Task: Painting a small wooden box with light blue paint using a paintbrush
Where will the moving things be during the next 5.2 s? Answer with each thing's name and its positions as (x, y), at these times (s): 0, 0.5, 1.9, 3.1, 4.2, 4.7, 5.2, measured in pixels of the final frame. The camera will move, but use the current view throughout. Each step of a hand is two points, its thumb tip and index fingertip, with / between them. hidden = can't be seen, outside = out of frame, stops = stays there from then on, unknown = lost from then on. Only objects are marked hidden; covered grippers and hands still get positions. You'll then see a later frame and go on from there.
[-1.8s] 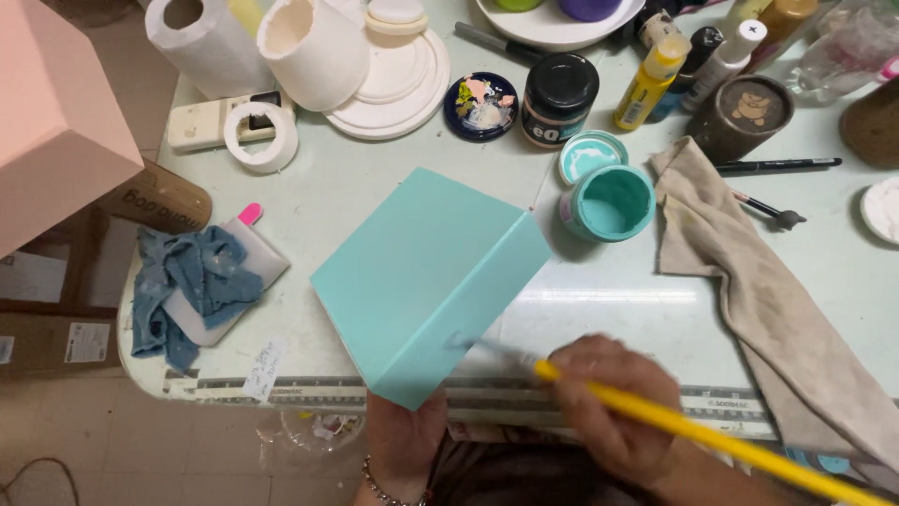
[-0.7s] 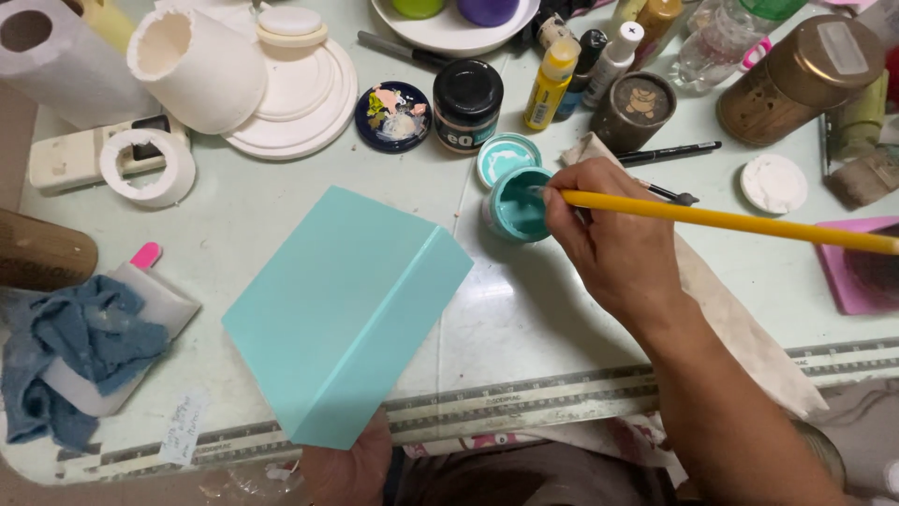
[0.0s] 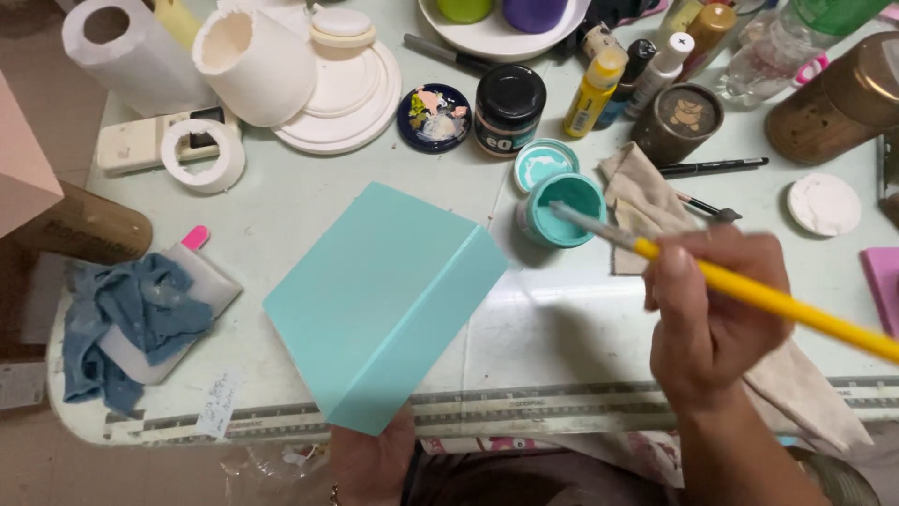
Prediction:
yellow-handled paintbrush: (737, 287) (663, 392) (635, 421) (665, 342) outside (608, 387) (747, 403)
left hand: (346, 389)/(349, 350) (340, 389)/(349, 351) (339, 387)/(353, 346) (354, 380)/(361, 345) (375, 383)/(369, 373) (365, 362)/(369, 329) (370, 393)/(365, 345)
right hand: (664, 248)/(659, 252) (591, 360)/(593, 354) (575, 393)/(569, 386) (604, 317)/(608, 314) (457, 505)/(457, 484) (545, 347)/(548, 339) (684, 362)/(681, 357)

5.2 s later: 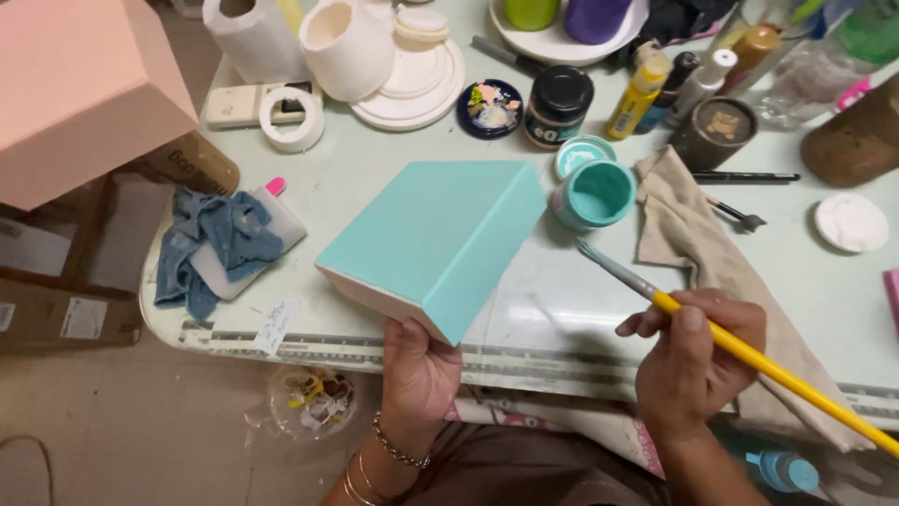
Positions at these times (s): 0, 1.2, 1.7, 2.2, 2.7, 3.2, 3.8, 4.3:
light blue wooden box: (435, 243) (488, 285) (463, 304) (429, 277) (450, 278) (455, 273) (460, 262) (426, 231)
yellow-handled paintbrush: (742, 350) (824, 463) outside (780, 471) (707, 427) (629, 351) (597, 318) (745, 322)
left hand: (411, 325)/(410, 287) (435, 388)/(431, 326) (366, 394)/(384, 342) (501, 375)/(470, 328) (528, 325)/(512, 290) (535, 339)/(529, 312) (435, 373)/(435, 321) (423, 320)/(422, 290)
right hand: (690, 313)/(689, 312) (722, 384)/(717, 375) (676, 457)/(705, 459) (747, 437)/(745, 403) (654, 396)/(650, 375) (566, 337)/(627, 318) (553, 292)/(611, 287) (718, 267)/(713, 245)

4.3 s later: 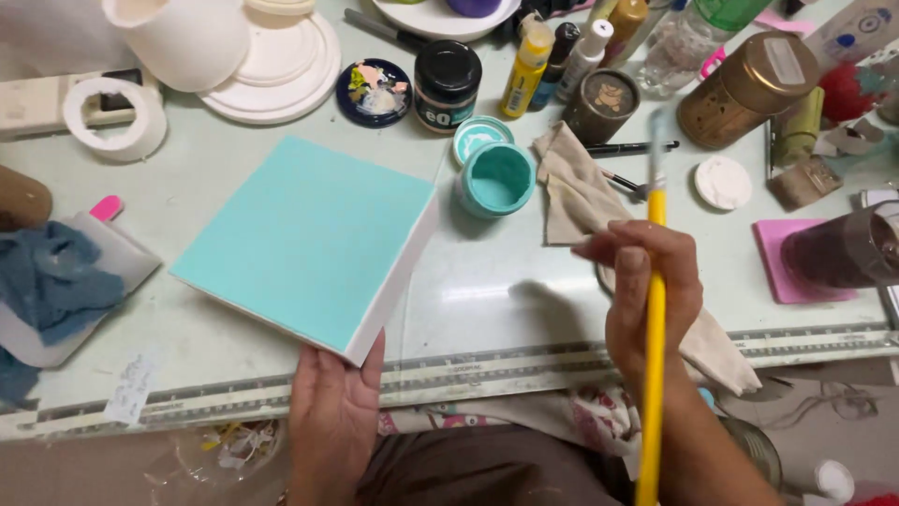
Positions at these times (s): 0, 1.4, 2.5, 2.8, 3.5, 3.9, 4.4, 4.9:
light blue wooden box: (312, 246) (316, 249) (323, 264) stops
yellow-handled paintbrush: (655, 309) (536, 123) (728, 369) (691, 409) (683, 424) (643, 435) (648, 442) (672, 434)
open jar of light blue paint: (496, 181) (497, 164) (507, 354) (508, 356) (511, 355) stops
left hand: (324, 350)/(322, 312) (414, 376)/(407, 342) (549, 376)/(509, 306) (555, 385)/(512, 305) (550, 378)/(513, 304) (550, 378)/(509, 304) (538, 378)/(499, 300) (539, 371)/(502, 302)
right hand: (624, 255)/(616, 231) (500, 186)/(526, 141) (733, 380)/(724, 348) (629, 398)/(623, 377) (612, 398)/(603, 381) (608, 411)/(607, 388) (581, 401)/(576, 402) (593, 384)/(600, 396)

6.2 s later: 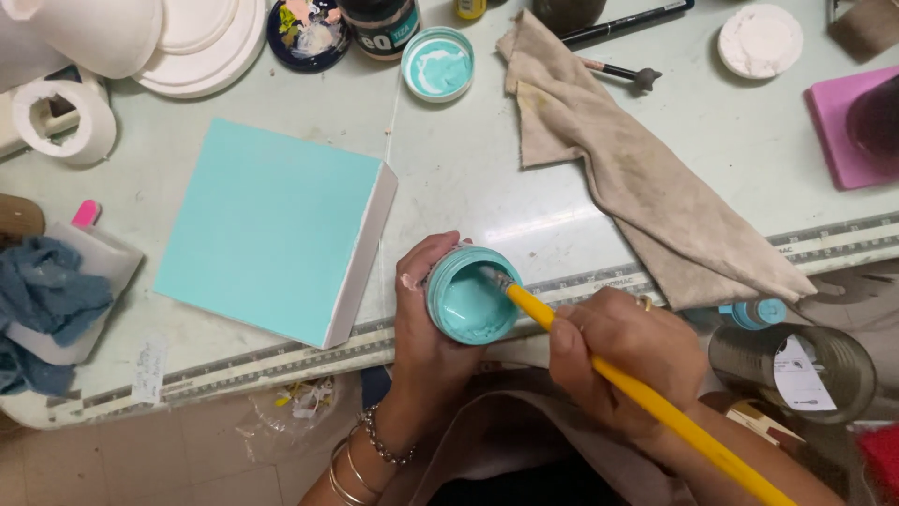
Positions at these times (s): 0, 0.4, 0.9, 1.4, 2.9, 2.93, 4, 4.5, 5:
light blue wooden box: (275, 232) (275, 232) (275, 232) (275, 232) (294, 246) (293, 246) (348, 258) (359, 259) (371, 266)
yellow-handled paintbrush: (625, 384) (773, 302) (800, 220) (761, 232) (536, 279) (564, 299) outside (563, 430) (675, 365)
open jar of light blue paint: (473, 294) (484, 279) (469, 115) (458, 112) stops
left hand: (502, 309)/(446, 246) (522, 302)/(460, 225) (507, 142)/(433, 83) (520, 314)/(461, 249) (261, 361)/(266, 310) (254, 362)/(259, 308) (258, 359)/(276, 324) (293, 375)/(314, 324) (301, 384)/(314, 332)
right hand: (558, 329)/(551, 330) (830, 279)/(794, 295) (833, 206)/(787, 193) (777, 239)/(766, 241) (481, 264)/(467, 203) (509, 275)/(491, 225) (438, 503)/(418, 478) (499, 382)/(500, 364) (584, 313)/(597, 303)

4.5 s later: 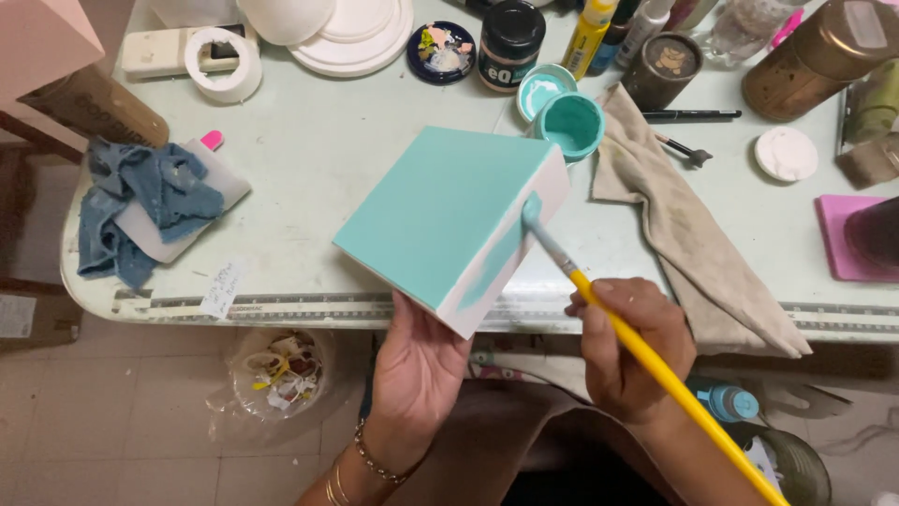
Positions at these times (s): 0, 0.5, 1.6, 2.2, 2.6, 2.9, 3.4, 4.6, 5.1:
light blue wooden box: (452, 225) (453, 237) stops
yellow-handled paintbrush: (646, 358) (748, 315) (740, 302) (750, 274) (687, 315) (783, 271) (672, 325) (726, 318) (685, 350)
left hand: (396, 294)/(421, 258) (387, 310)/(404, 272) (384, 310)/(402, 273) (387, 312)/(405, 274) (390, 312)/(409, 278) (392, 313)/(407, 275) (402, 314)/(418, 280) stops
right hand: (594, 318)/(600, 302) (680, 270)/(688, 267) (673, 269)/(679, 268) (675, 232)/(685, 232) (601, 300)/(599, 290) (729, 233)/(725, 215) (625, 284)/(638, 270) (642, 285)/(648, 274) (607, 307)/(611, 296)

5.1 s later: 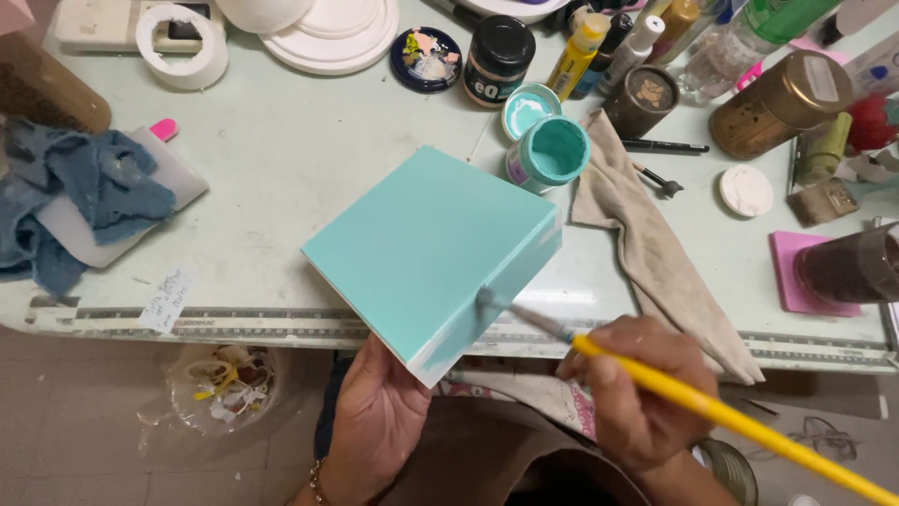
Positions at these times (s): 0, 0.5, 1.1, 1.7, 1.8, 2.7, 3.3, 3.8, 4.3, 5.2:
light blue wooden box: (433, 260) (432, 260) (432, 255) (422, 254) (422, 252) (417, 256) (406, 263) (411, 262) stops
yellow-handled paintbrush: (681, 396) (673, 392) (614, 429) (668, 434) (700, 352) (726, 352) (713, 152) (711, 135) (728, 329) (748, 317)
left hand: (377, 337)/(397, 305) (378, 338)/(400, 307) (377, 334)/(396, 306) (377, 330)/(390, 296) (372, 332)/(386, 295) (353, 338)/(369, 296) (351, 341)/(354, 300) (348, 340)/(360, 298) stops
right hand: (603, 347)/(605, 335) (597, 352)/(603, 342) (550, 406)/(541, 384) (560, 387)/(550, 368) (593, 327)/(590, 320) (647, 299)/(638, 292) (601, 146)/(601, 143) (602, 143)/(604, 141) (649, 288)/(647, 277) (671, 289)/(676, 279)

